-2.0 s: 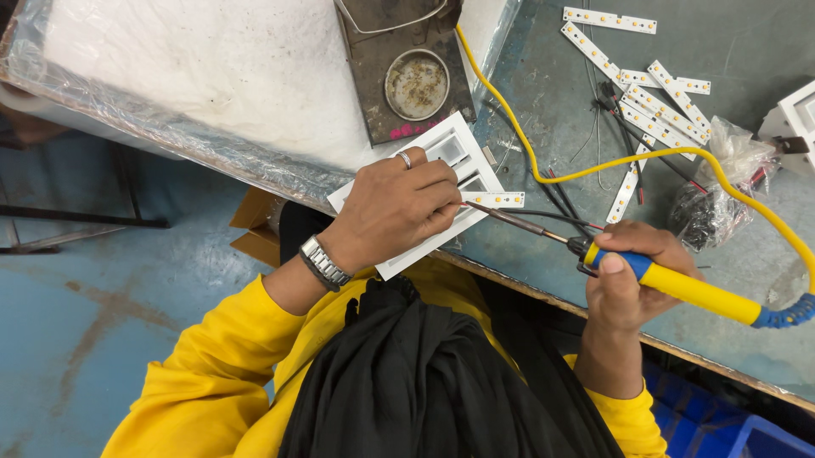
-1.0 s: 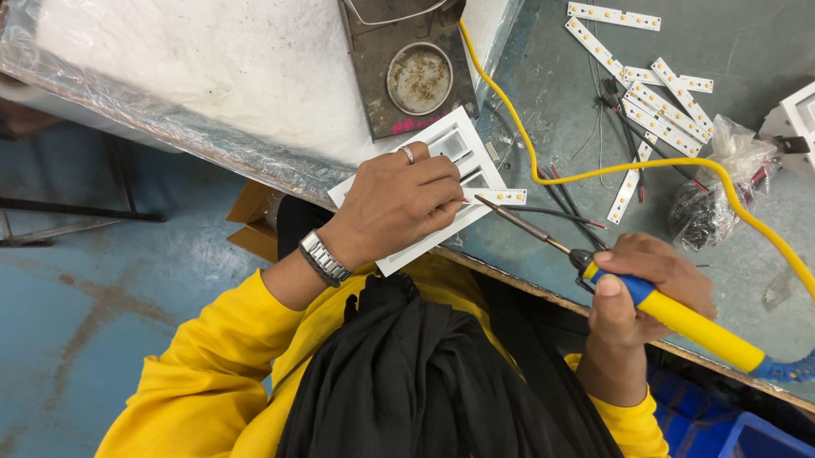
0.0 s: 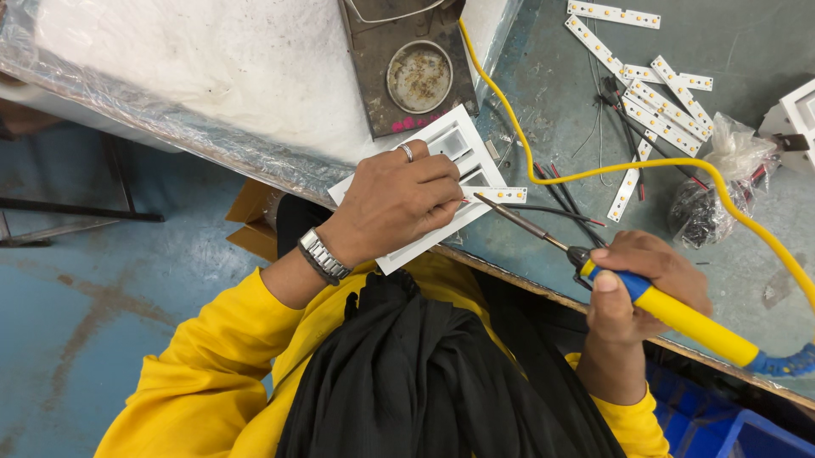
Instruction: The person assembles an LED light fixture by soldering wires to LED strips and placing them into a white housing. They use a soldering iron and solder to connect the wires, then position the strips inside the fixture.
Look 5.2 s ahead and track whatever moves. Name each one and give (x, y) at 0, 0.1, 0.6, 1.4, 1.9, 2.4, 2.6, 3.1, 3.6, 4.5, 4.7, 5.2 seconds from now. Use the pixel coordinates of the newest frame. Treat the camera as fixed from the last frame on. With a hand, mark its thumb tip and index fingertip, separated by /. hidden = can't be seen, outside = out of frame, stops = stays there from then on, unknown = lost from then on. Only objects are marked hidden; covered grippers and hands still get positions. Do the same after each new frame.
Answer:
yellow and blue soldering iron: (627, 282) (620, 281) (615, 280) (616, 275) (621, 267) (626, 273) (621, 272) (657, 277) (646, 263) (630, 169) (623, 166) (623, 166)
right hand: (602, 270)/(608, 253) (599, 268)/(603, 251) (593, 265)/(598, 250) (595, 261)/(598, 245) (598, 259)/(596, 246) (602, 262)/(607, 245) (596, 259)/(602, 245) (632, 265)/(642, 248) (626, 258)/(625, 245) (612, 158)/(615, 149) (606, 153)/(609, 145) (605, 153)/(607, 146)

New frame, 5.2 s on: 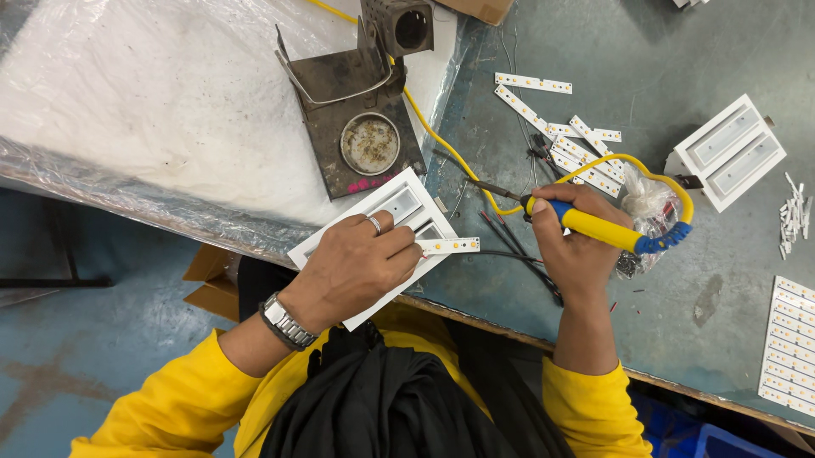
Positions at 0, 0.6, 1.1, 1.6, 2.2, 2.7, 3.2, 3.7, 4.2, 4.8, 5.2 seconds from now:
yellow and blue soldering iron: (555, 210) (562, 214) (620, 286) (571, 288) (575, 296) (566, 298) (578, 296) (570, 291) (565, 294) (603, 296) (579, 258)
right hand: (539, 200)/(540, 193) (547, 205)/(548, 197) (614, 281)/(611, 267) (548, 282)/(550, 270) (547, 289)/(552, 278) (542, 291)/(570, 290) (555, 290)/(556, 274) (543, 286)/(546, 273) (542, 289)/(543, 273) (588, 288)/(608, 277) (571, 287)/(598, 240)

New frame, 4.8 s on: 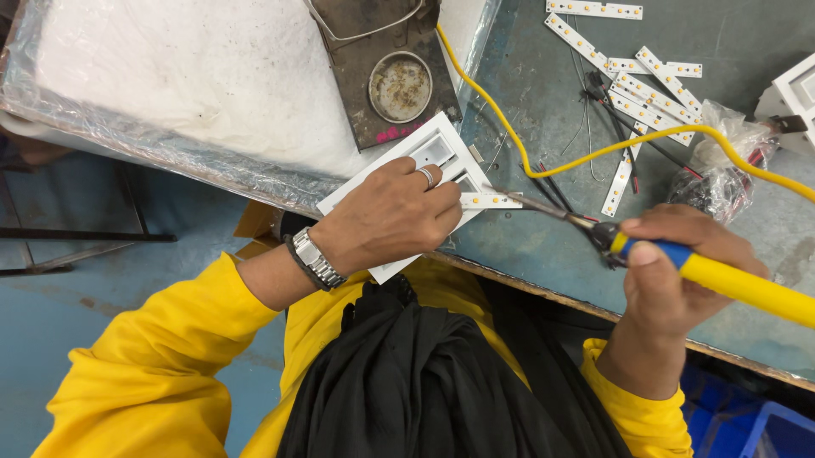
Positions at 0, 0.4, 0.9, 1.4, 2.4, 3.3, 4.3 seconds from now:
yellow and blue soldering iron: (660, 254) (634, 212) (593, 188) (596, 209) (538, 197) (543, 188) (544, 216)
white LED strip: (489, 200) (489, 195) (497, 182) (492, 211) (484, 210) (458, 213) (466, 212)
white light fixture housing: (406, 197) (408, 195) (418, 187) stops
left hand: (439, 217)/(427, 219) (442, 213)/(435, 208) (447, 198)/(442, 190) (457, 202)/(462, 188) (466, 232)/(462, 225) (460, 214)/(463, 204) (446, 210)/(441, 205)
right hand: (643, 246)/(668, 234) (622, 245)/(659, 193) (520, 190)/(570, 177) (531, 218)/(574, 204) (492, 219)/(513, 205) (489, 219)/(519, 195) (482, 222)/(522, 214)

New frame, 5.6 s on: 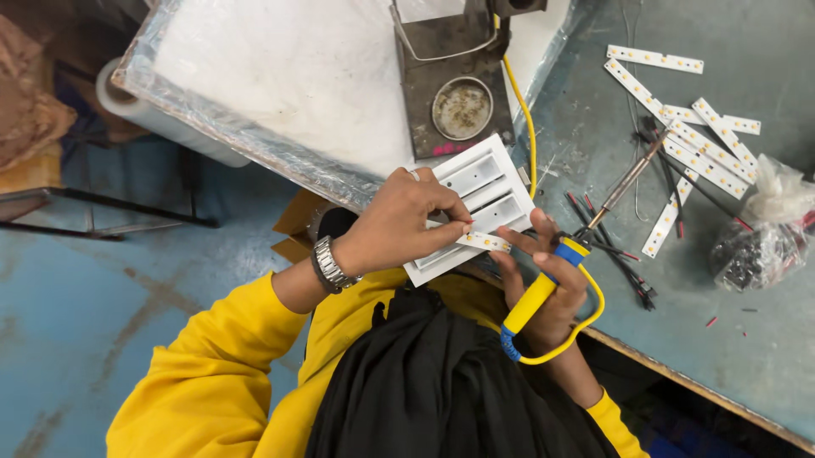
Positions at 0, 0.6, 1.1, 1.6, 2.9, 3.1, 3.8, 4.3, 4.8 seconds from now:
yellow and blue soldering iron: (564, 261) (556, 253) (547, 250) (548, 249) (541, 265) (542, 266) (546, 271) (543, 268) (538, 265)
white LED strip: (474, 238) (467, 239) (467, 241) (473, 245) (459, 249) stops
left hand: (464, 232)/(460, 228) (457, 233)/(460, 225) (455, 240)/(448, 233) (459, 245)/(455, 238) (447, 252)/(448, 244) (450, 254)/(447, 245) (449, 249)/(442, 247) stops
right hand: (496, 257)/(540, 256) (487, 253)/(533, 248) (487, 250)/(525, 244) (493, 249)/(526, 246) (477, 261)/(518, 261) (477, 261)/(520, 263) (479, 266)/(522, 265) (478, 262)/(518, 266) (474, 263)/(513, 262)

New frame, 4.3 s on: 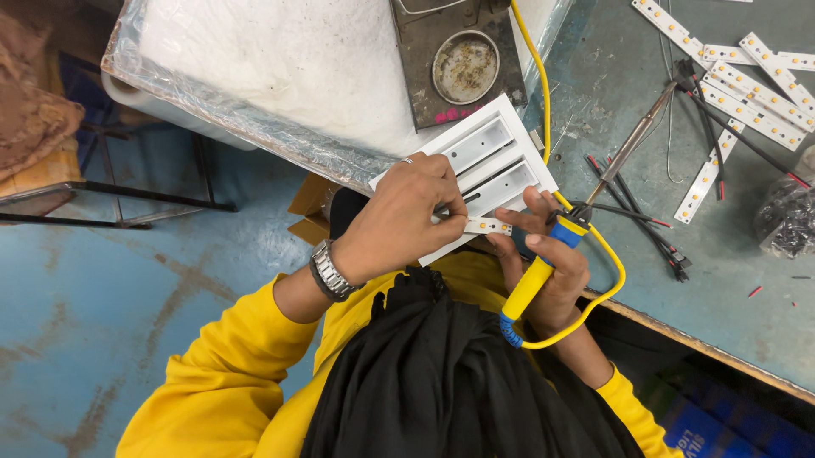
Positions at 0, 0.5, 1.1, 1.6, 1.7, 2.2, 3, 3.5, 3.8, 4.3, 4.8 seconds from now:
yellow and blue soldering iron: (563, 238) (557, 235) (555, 234) (562, 223) (563, 219) (566, 222) (554, 233) (548, 240) (549, 240) (680, 289) (654, 329)
right hand: (493, 235)/(535, 237) (489, 236)/(529, 233) (489, 233)/(531, 231) (497, 222)/(540, 219) (498, 224)/(541, 219) (504, 224)/(544, 221) (489, 229)/(527, 227) (485, 233)/(520, 235) (484, 233)/(520, 234) (668, 335)/(697, 272) (650, 326)/(652, 297)

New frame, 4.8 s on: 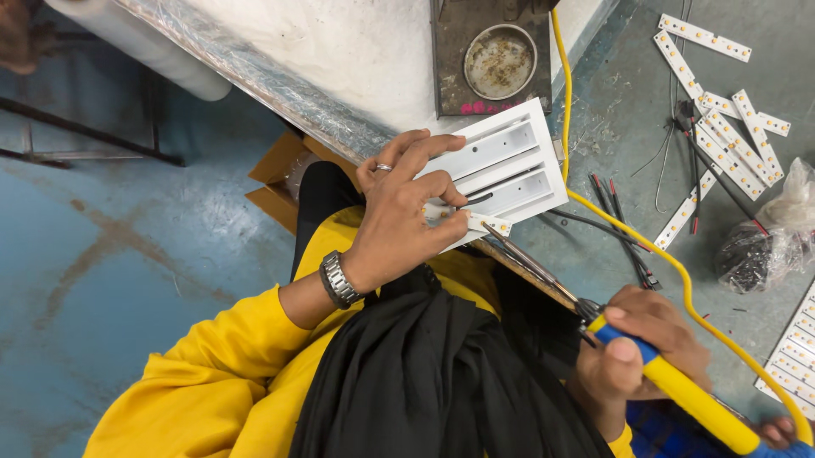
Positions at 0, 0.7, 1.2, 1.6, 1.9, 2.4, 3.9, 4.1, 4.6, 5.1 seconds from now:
yellow and blue soldering iron: (628, 345) (600, 338) (663, 341) (742, 307) (681, 245) outside (707, 182) (709, 181) (708, 181) (778, 223)
white LED strip: (470, 220) (473, 219) (471, 221) (455, 224) (450, 226) (447, 225) (450, 225) (450, 225) (450, 225) (457, 224)
white light fixture housing: (480, 176) (482, 175) (481, 175) (467, 185) (466, 186) (461, 186) (464, 186) (464, 186) (464, 186) (471, 185)
left hand: (460, 221)/(450, 212) (461, 219)/(452, 211) (457, 220)/(451, 211) (448, 224)/(442, 214) (445, 228)/(439, 217) (443, 226)/(438, 215) (445, 225)/(439, 214) stops
right hand: (628, 342)/(628, 315) (585, 327)/(587, 301) (672, 330)/(662, 307) (767, 305)/(747, 289) (674, 233)/(674, 222) outside (701, 178)/(696, 164) (704, 175)/(696, 162) (701, 177)/(696, 163) outside/(777, 205)

